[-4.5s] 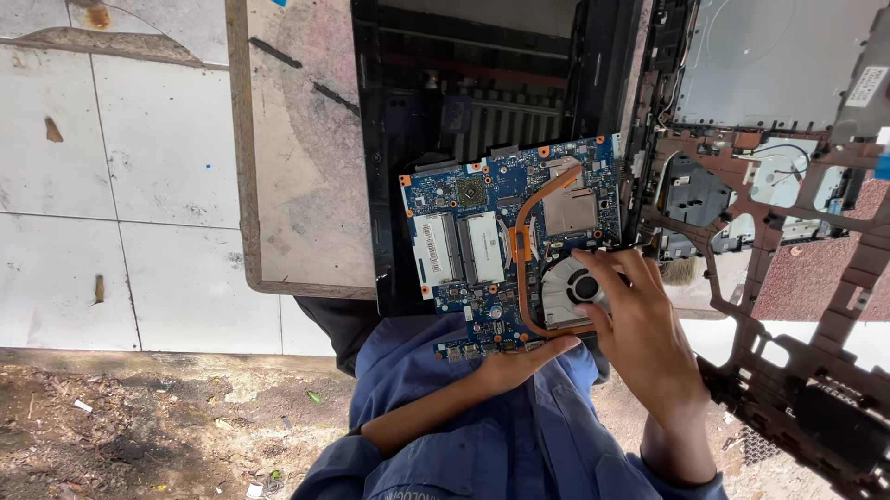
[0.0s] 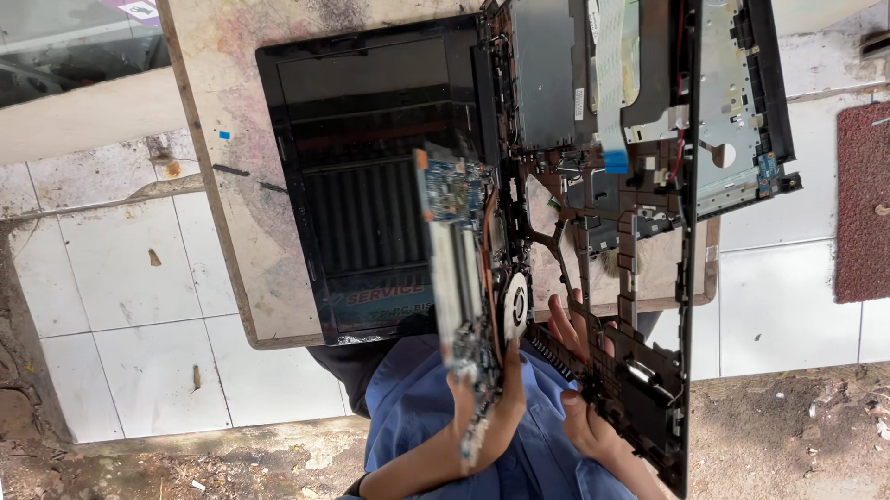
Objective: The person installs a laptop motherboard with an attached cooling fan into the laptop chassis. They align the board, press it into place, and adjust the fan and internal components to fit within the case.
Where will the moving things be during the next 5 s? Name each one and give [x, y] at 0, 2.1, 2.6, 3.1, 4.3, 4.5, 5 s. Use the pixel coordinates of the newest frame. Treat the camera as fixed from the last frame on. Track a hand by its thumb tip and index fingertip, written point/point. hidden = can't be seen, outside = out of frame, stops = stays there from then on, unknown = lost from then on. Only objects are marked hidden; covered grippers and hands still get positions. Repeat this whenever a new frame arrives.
blue laptop motherboard: [466, 285] [397, 255] [418, 260] [420, 264] [440, 266] stops
silver cooling fan: [516, 306] [473, 304] [492, 308] [496, 308] [468, 327] [469, 321] [479, 317]
black laptop chassis with hinged screen: hidden hidden [624, 220] [637, 198] stops
left hand: [490, 378]/[514, 349] [420, 347]/[446, 353] [472, 360]/[465, 343] [475, 359]/[470, 347] [491, 374]/[474, 342] [441, 344]/[479, 324] [442, 346]/[484, 325]

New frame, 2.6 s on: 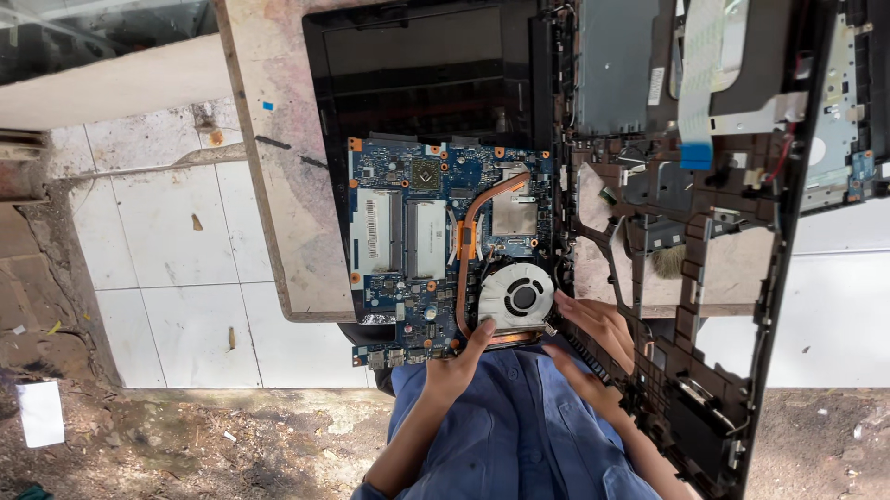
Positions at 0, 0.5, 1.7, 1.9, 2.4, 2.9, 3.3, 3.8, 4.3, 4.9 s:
blue laptop motherboard: [445, 243] [447, 247] [467, 250] [462, 249] [461, 251] [464, 251] [471, 259] [479, 262] [488, 262] [490, 264]
silver cooling fan: [519, 297] [522, 298] [493, 318] [493, 312] [505, 308] [500, 297] stops
black laptop chassis with hinged screen: [674, 215] [693, 191] stops
left hand: [493, 349]/[487, 331] [497, 348]/[493, 335] [512, 364]/[496, 331] [463, 330]/[503, 312] [464, 332]/[509, 314] [460, 332]/[515, 313] [512, 361]/[524, 345] [525, 376]/[530, 359] [528, 378]/[535, 360] [508, 367]/[546, 364]
right hand: [545, 353]/[563, 311] [517, 401]/[543, 374] [466, 368]/[475, 325] [483, 358]/[486, 333] [510, 317]/[527, 277] [517, 303]/[522, 286] [509, 307]/[513, 267] [514, 306]/[525, 277] [515, 307]/[522, 285] [523, 308]/[519, 268]

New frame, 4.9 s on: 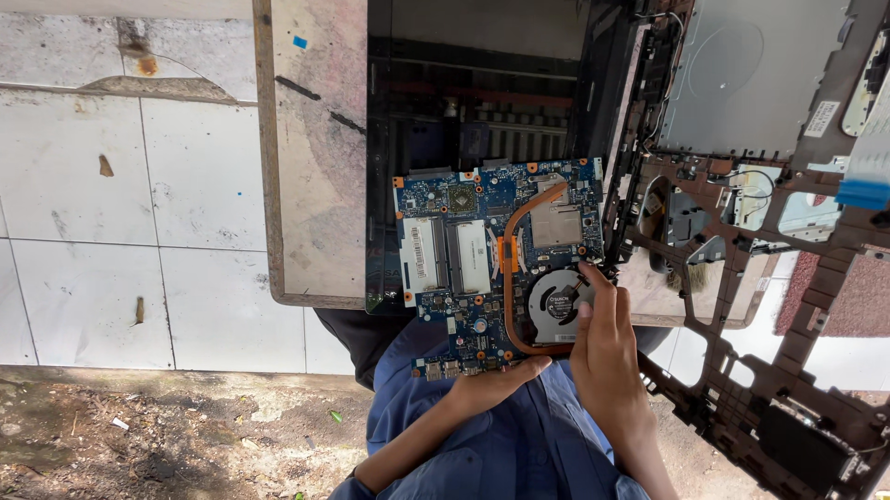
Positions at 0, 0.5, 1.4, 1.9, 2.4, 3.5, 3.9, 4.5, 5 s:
left hand: [502, 366]/[544, 367] [493, 367]/[539, 371] [553, 361]/[540, 345] [492, 364]/[545, 331] [523, 345]/[523, 340] [522, 344]/[544, 331] [535, 363]/[526, 333] [526, 338]/[545, 326] [549, 342]/[540, 315]
right hand: [586, 317]/[583, 275] [590, 316]/[584, 277] [595, 316]/[593, 292] [587, 327]/[588, 299] [574, 341]/[600, 293] [539, 353]/[541, 312] [539, 348]/[550, 306] [536, 333]/[552, 283] [559, 320]/[554, 284]

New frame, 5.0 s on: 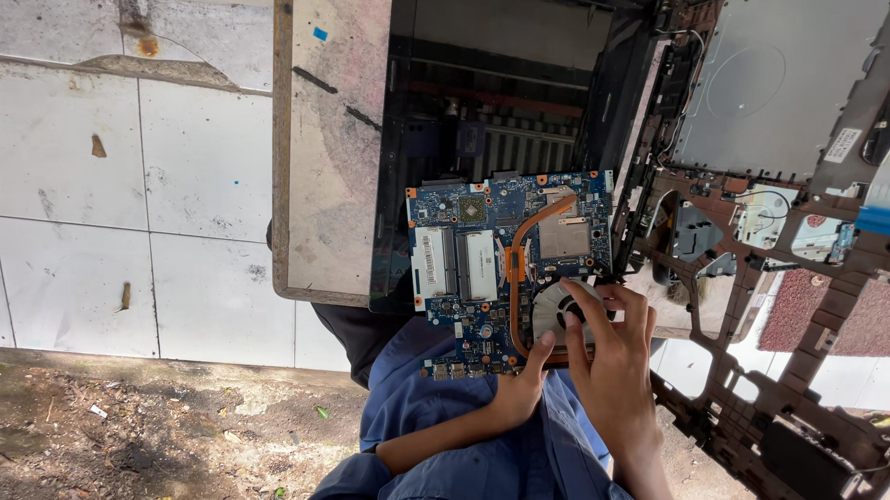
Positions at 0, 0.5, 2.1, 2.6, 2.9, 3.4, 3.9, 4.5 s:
blue laptop motherboard: [506, 268] [497, 269] [657, 298] [604, 284] [694, 284] [779, 297] [757, 285] [773, 287]
silver cooling fan: [567, 312] [564, 313] hidden hidden hidden hidden [657, 305] [656, 306]
black laptop chassis with hinged screen: [782, 236] [782, 236] [767, 263] [680, 244] [643, 235] [694, 227] [812, 210] [824, 182]
left hand: [553, 348]/[543, 321] [513, 365]/[554, 348] [665, 368]/[646, 314] [599, 355]/[620, 313] [730, 373]/[696, 304] [737, 415]/[695, 312] [647, 368]/[653, 297] [624, 321]/[629, 283]
right hand: [570, 327]/[567, 291] [570, 409]/[564, 397] [681, 398]/[662, 329] [629, 445]/[593, 385] [599, 419]/[565, 375] [587, 377]/[579, 362] [650, 346]/[687, 335] [666, 337]/[717, 343]

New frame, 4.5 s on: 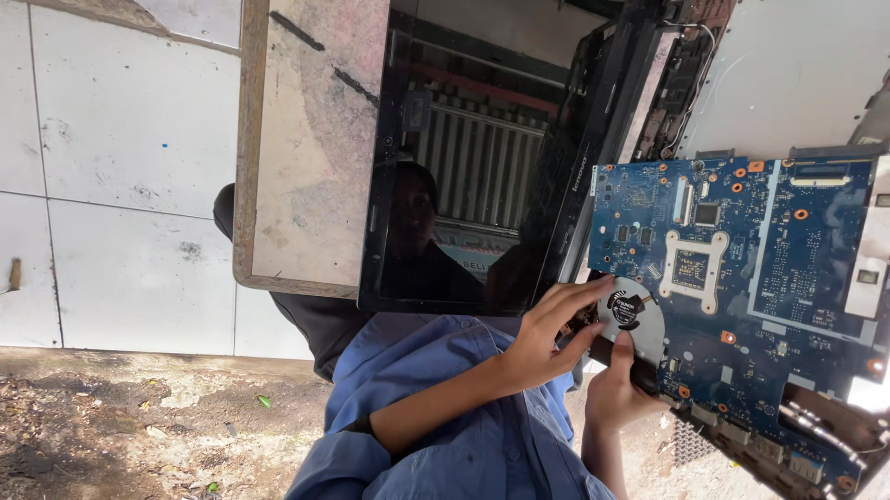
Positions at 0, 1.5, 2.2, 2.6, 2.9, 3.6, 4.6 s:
blue laptop motherboard: [737, 299] [666, 322] [448, 231] [434, 222] [426, 220] [433, 225] [430, 228]
silver cooling fan: [629, 314] hidden [546, 294] [530, 288] [525, 284] [530, 292] [533, 289]
black laptop chassis with hinged screen: [779, 201] [733, 234] [503, 167] [488, 156] stops
left hand: [601, 328]/[609, 292] [613, 391]/[597, 283] [513, 286]/[530, 297] [486, 274]/[502, 284] [455, 276]/[473, 286] [439, 284]/[458, 291] [436, 289]/[454, 294]
right hand: [633, 343]/[680, 349] [574, 362]/[602, 355] [522, 337]/[516, 351] [509, 319]/[507, 320] [491, 345]/[484, 324] [502, 327]/[510, 300] [516, 334]/[524, 298]

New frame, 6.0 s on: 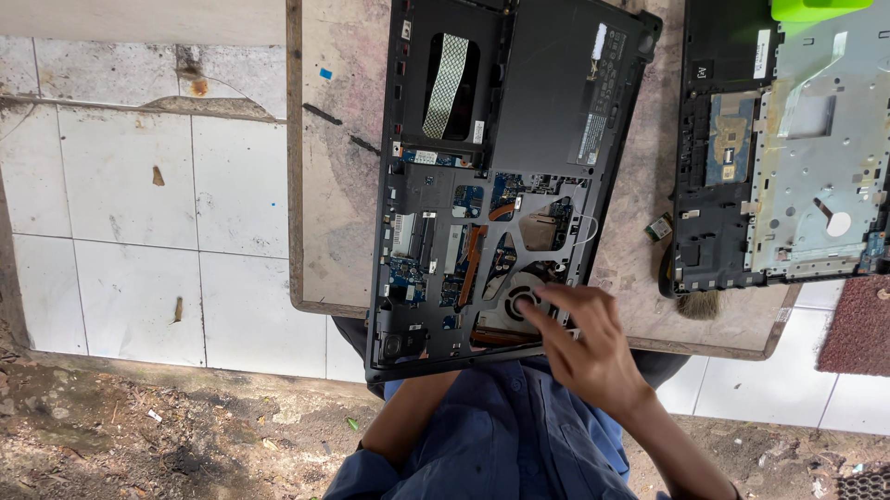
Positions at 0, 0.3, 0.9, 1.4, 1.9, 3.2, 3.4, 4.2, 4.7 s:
left hand: [477, 303]/[497, 305] [474, 304]/[494, 306] [471, 305]/[492, 307] [475, 308]/[497, 309] [476, 309]/[496, 309] [475, 319]/[496, 316] [476, 320]/[497, 317] [472, 323]/[493, 320] [470, 331]/[491, 327]
right hand: [556, 325]/[526, 314] [587, 312]/[571, 299] [512, 341]/[492, 317] [491, 361]/[493, 320] [515, 376]/[512, 340] [546, 302]/[519, 307] [553, 301]/[522, 306] [560, 344]/[563, 313] [531, 306]/[534, 287]

